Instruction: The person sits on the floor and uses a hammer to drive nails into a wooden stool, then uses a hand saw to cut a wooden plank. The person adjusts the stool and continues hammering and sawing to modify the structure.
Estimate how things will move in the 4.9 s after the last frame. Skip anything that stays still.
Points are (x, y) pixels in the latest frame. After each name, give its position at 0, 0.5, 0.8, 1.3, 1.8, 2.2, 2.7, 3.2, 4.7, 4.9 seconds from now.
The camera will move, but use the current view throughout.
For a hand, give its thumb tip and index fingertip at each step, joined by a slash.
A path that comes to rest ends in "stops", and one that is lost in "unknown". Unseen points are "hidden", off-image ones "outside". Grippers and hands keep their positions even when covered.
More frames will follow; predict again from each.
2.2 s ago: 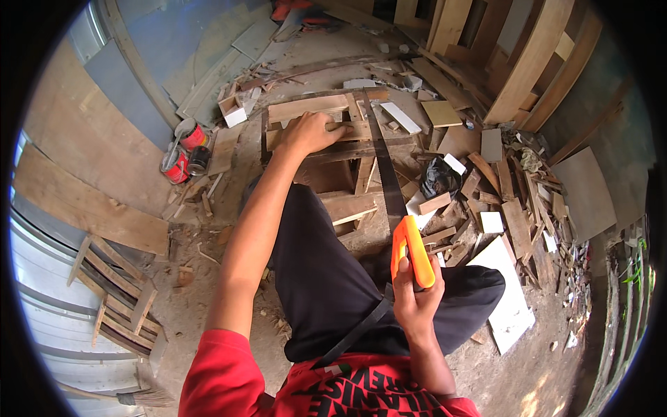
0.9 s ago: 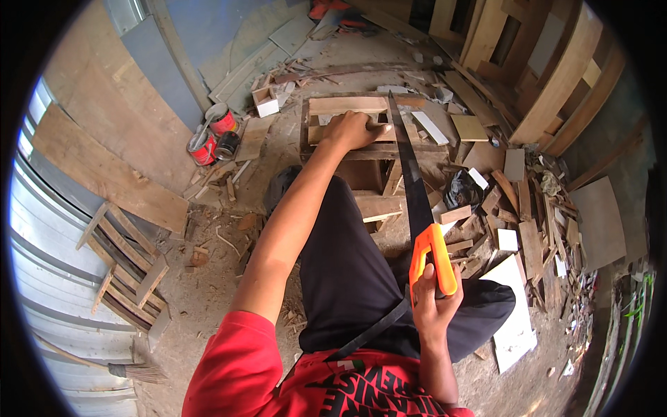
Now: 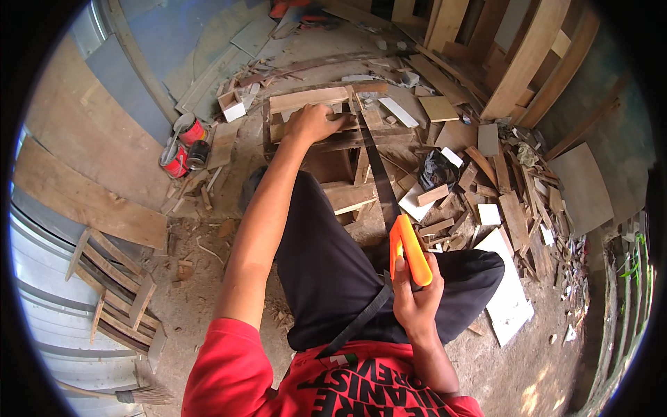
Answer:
hand saw with orange handle: (387, 198) (387, 202) (390, 203) (391, 191) (394, 203) (391, 183) (400, 164) (458, 205) (442, 206) (442, 206)
short wooden plank: (325, 125) (326, 124) (325, 125) (324, 124) (327, 127) (326, 123) (332, 120) (423, 166) (410, 213) (393, 210)
left hand: (346, 120)/(328, 123) (351, 121)/(329, 120) (352, 123)/(330, 120) (354, 122)/(332, 118) (356, 122)/(330, 117) (356, 121)/(330, 122) (352, 119)/(324, 117) (425, 176)/(405, 161) (349, 176)/(334, 174) (345, 173)/(332, 170)
right hand: (396, 260)/(405, 263) (396, 263)/(407, 264) (398, 264)/(409, 266) (404, 237)/(410, 236) (406, 255)/(412, 256) (405, 224)/(410, 230) (413, 211)/(412, 218) (444, 218)/(453, 223) (447, 216)/(439, 219) (431, 207)/(422, 211)

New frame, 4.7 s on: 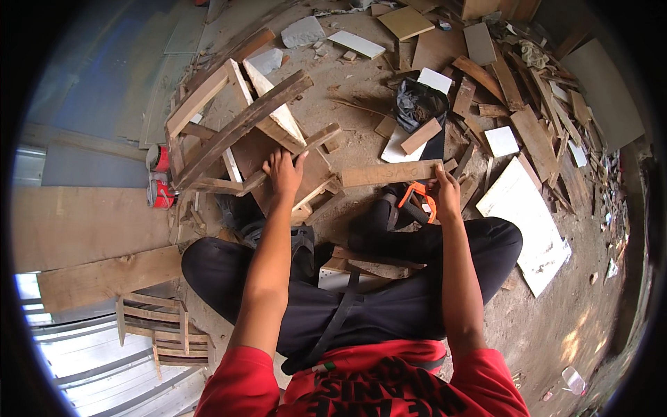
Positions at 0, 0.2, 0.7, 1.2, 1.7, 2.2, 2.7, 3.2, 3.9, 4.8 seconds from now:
hand saw with orange handle: (429, 156) (429, 156) (429, 167) (430, 168) (440, 162) (442, 163) (443, 163) (444, 162) (403, 204) (380, 231)
short wooden plank: (391, 173) (365, 179) (319, 168) (317, 170) (324, 171) (323, 170) (321, 169) (321, 169) (326, 169) (327, 165)
left hand: (305, 153)/(290, 155) (299, 152)/(286, 153) (335, 176)/(325, 155) (333, 171)/(325, 151) (338, 171)/(329, 150) (337, 170)/(330, 150) (335, 170)/(329, 148) (338, 169)/(328, 149) (345, 171)/(333, 151) (340, 165)/(334, 149)
right hand: (439, 166)/(431, 171) (412, 163)/(404, 169) (395, 183)/(409, 177) (401, 208)/(416, 200) (421, 199)/(429, 191) (413, 204)/(419, 200) (413, 207)/(418, 207) (410, 191)/(432, 191) (417, 255)/(422, 258) (392, 293)/(405, 290)

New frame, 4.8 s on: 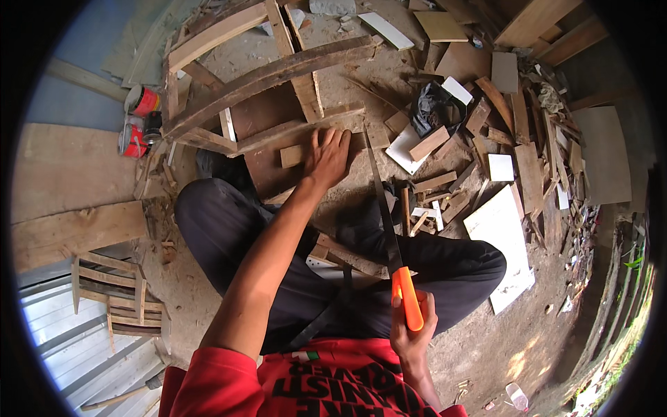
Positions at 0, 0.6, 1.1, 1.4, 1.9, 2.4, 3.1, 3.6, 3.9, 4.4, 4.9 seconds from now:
left hand: (348, 150)/(345, 132) (356, 153)/(346, 133) (353, 153)/(345, 133) (353, 155)/(346, 134) (356, 151)/(345, 131) (355, 150)/(344, 130) (357, 145)/(345, 129) (357, 140)/(344, 140) (355, 138)/(344, 142) (356, 129)/(344, 140) (351, 132)/(345, 139)
right hand: (396, 300)/(407, 298) (401, 290)/(411, 289) (398, 299)/(408, 297) (397, 298)/(406, 295) (400, 284)/(409, 283) (391, 298)/(402, 298) (403, 298)/(411, 297) (391, 291)/(399, 298) (389, 282)/(397, 291) (397, 290)/(397, 305) (400, 297)/(400, 313)

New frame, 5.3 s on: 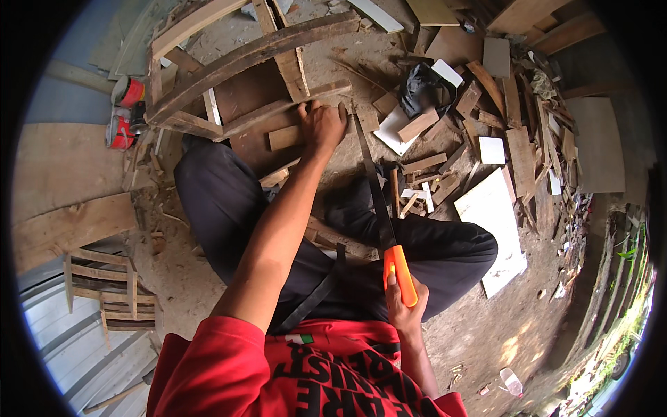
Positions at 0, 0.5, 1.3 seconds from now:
left hand: (341, 110)/(334, 114) (349, 135)/(341, 110) (353, 134)/(338, 116)

